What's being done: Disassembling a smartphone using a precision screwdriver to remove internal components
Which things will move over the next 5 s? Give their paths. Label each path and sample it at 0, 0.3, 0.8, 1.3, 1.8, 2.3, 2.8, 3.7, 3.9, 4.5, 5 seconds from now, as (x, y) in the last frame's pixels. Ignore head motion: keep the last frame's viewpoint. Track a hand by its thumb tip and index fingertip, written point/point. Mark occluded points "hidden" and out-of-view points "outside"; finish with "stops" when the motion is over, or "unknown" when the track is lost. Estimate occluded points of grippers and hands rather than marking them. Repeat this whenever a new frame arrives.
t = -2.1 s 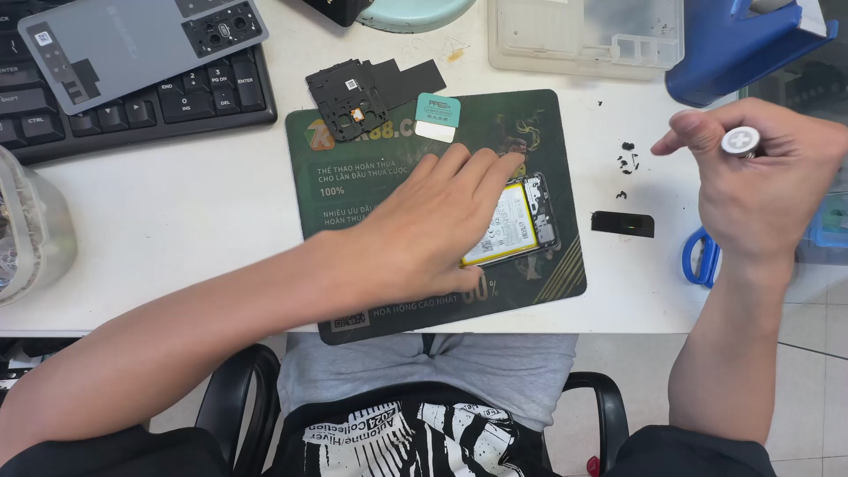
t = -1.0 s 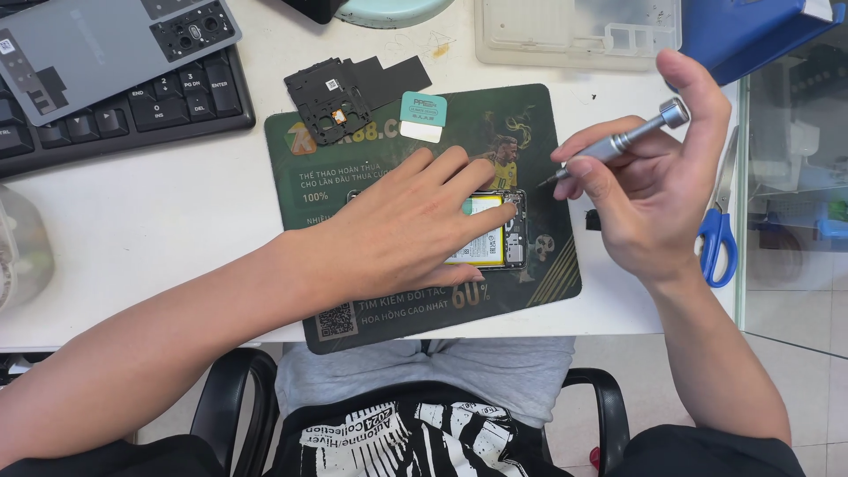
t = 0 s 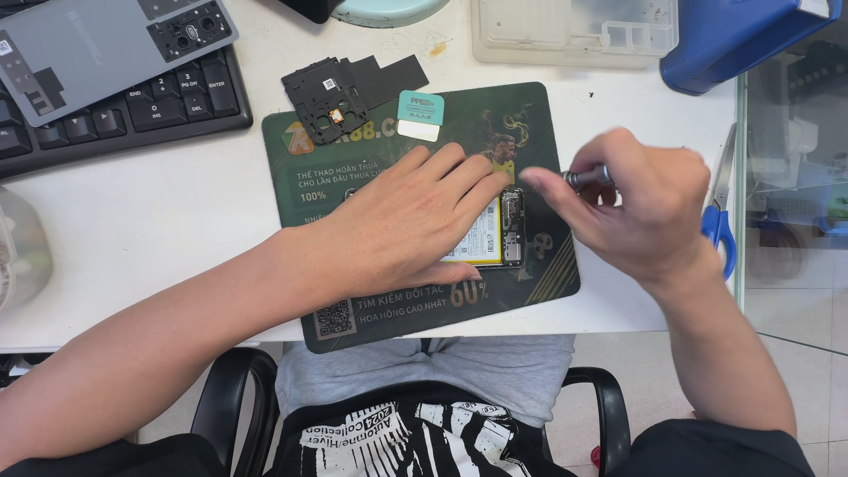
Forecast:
silver precision screwdriver: (583, 178) (573, 172) (564, 182) (570, 183) (588, 181) (621, 175) (592, 192) (574, 202) (575, 203) (574, 205) (619, 195)
left hand: (476, 278)/(500, 180) (475, 277)/(502, 175) (475, 278)/(501, 180) (475, 277)/(502, 178) (503, 272)/(508, 181) (507, 196)/(492, 194) (493, 181)/(467, 188) (488, 227)/(453, 227) (462, 204)/(447, 215) (495, 203)/(460, 210) (493, 221)/(481, 217)
right hand: (527, 177)/(588, 179) (557, 193)/(529, 158) (578, 191)/(522, 169) (583, 201)/(525, 149) (561, 194)/(562, 150) (587, 184)/(645, 119) (562, 204)/(577, 154) (539, 207)/(536, 173) (539, 229)/(542, 182) (565, 212)/(535, 174) (585, 211)/(621, 144)

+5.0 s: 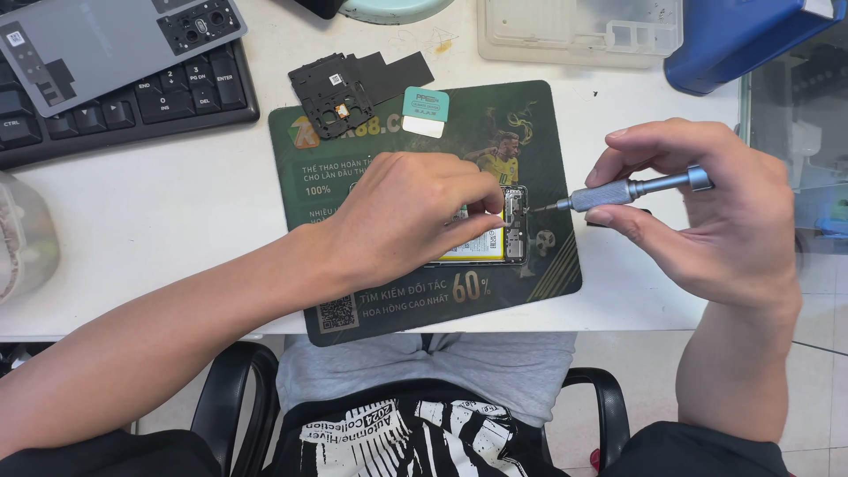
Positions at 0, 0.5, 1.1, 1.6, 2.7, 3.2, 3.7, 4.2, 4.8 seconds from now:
silver precision screwdriver: (620, 192) (588, 199) (589, 187) (567, 210) (566, 202) (564, 208) (573, 200) (608, 190) (585, 203)
left hand: (494, 217)/(483, 214) (504, 232)/(490, 224) (487, 178)/(485, 181) (489, 180)/(479, 185) (492, 210)/(460, 214) (487, 208)/(459, 215) (494, 205)/(461, 214) (502, 213)/(490, 215) (495, 195)/(482, 197)
right hand: (586, 208)/(622, 141) (553, 223)/(572, 150) (559, 199)/(568, 144) (529, 218)/(559, 193) (582, 212)/(516, 172) (581, 214)/(515, 187) (549, 217)/(546, 165) (575, 207)/(602, 134) (557, 221)/(562, 160)

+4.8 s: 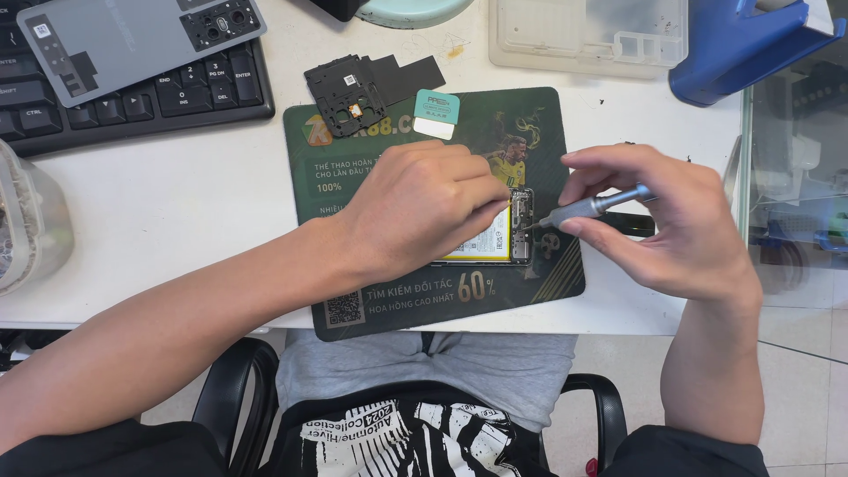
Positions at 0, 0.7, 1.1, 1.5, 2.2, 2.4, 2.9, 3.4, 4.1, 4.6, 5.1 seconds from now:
silver precision screwdriver: (592, 207) (560, 230) (556, 231) (567, 215) (597, 224) (596, 215) (587, 209) (601, 201) (591, 238) (570, 266) (559, 265)
left hand: (504, 197)/(490, 198) (505, 207)/(469, 218) (497, 202)/(469, 217) (488, 201)/(462, 224) (490, 211)/(471, 221) (494, 218)/(473, 225) (503, 206)/(468, 219) (505, 233)/(503, 228) (506, 213)/(494, 217) (506, 211)/(473, 224) (498, 211)/(473, 232)
right hand: (564, 224)/(570, 165) (529, 223)/(548, 225) (557, 249)/(517, 201) (538, 212)/(529, 162) (569, 240)/(584, 164) (569, 233)/(591, 154) (563, 225)/(572, 155) (569, 221)/(600, 137) (568, 253)/(576, 188) (530, 259)/(572, 269) (573, 273)/(534, 273)

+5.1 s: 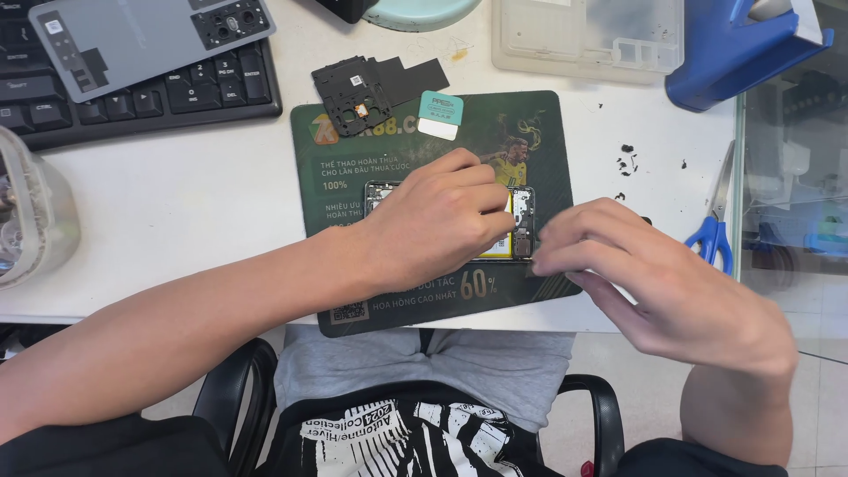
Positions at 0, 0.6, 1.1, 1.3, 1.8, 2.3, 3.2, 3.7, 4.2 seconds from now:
silver precision screwdriver: (562, 264) (568, 257) (573, 252) (563, 259) (563, 255) (573, 270) (618, 239) (620, 248) (596, 267)
left hand: (501, 211)/(477, 232) (509, 224)/(482, 237) (498, 227)/(481, 238) (489, 222)/(477, 239) (492, 228)/(473, 236) (497, 222)/(481, 232) (525, 249)/(517, 246) (526, 236)/(517, 234) (525, 234)/(511, 234)
right hand: (575, 271)/(538, 271) (538, 264)/(539, 218) (537, 293)/(542, 212) (574, 271)/(539, 247) (529, 277)/(535, 236) (578, 273)/(538, 261) (594, 247)/(627, 201) (596, 253)/(621, 208) (577, 274)/(577, 239)

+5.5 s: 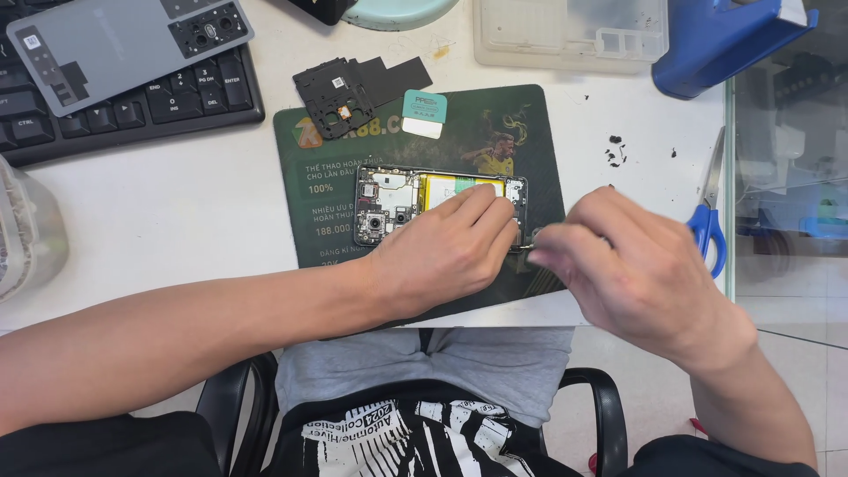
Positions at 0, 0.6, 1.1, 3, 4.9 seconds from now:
silver precision screwdriver: (556, 249) (559, 245) (563, 248) (656, 211) (738, 64)
left hand: (498, 219)/(486, 243) (496, 219)/(489, 239) (480, 221)/(488, 230) (585, 63)/(572, 73) (628, 38)/(652, 25)
right hand: (536, 242)/(552, 236) (537, 249)/(543, 221) (523, 280)/(538, 188) (643, 213)/(688, 171) (746, 53)/(765, 34)

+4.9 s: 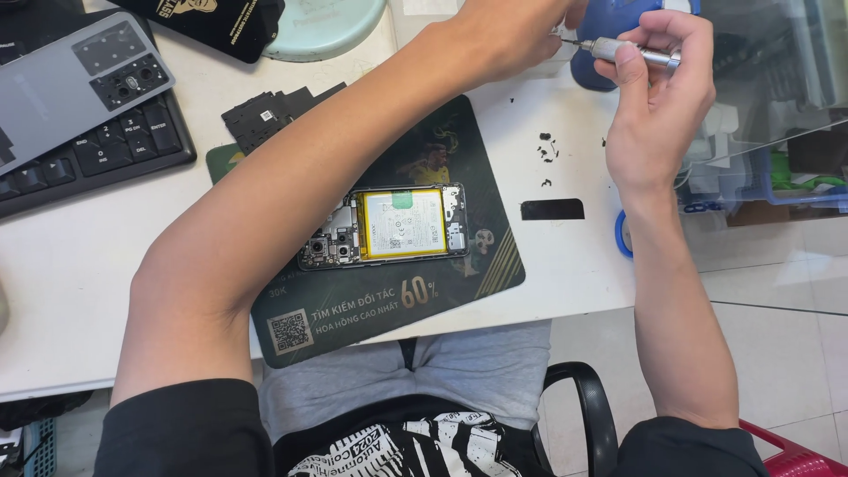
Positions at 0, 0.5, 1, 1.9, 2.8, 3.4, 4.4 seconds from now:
silver precision screwdriver: (627, 53) (651, 43) (658, 70) (544, 176) (501, 220) (488, 225) (482, 206)
right hand: (631, 42)/(643, 24) (663, 32)/(674, 16) (678, 48)/(696, 37) (533, 178)/(574, 131) (477, 225)/(508, 203) (480, 231)/(453, 237) (462, 234)/(444, 159)

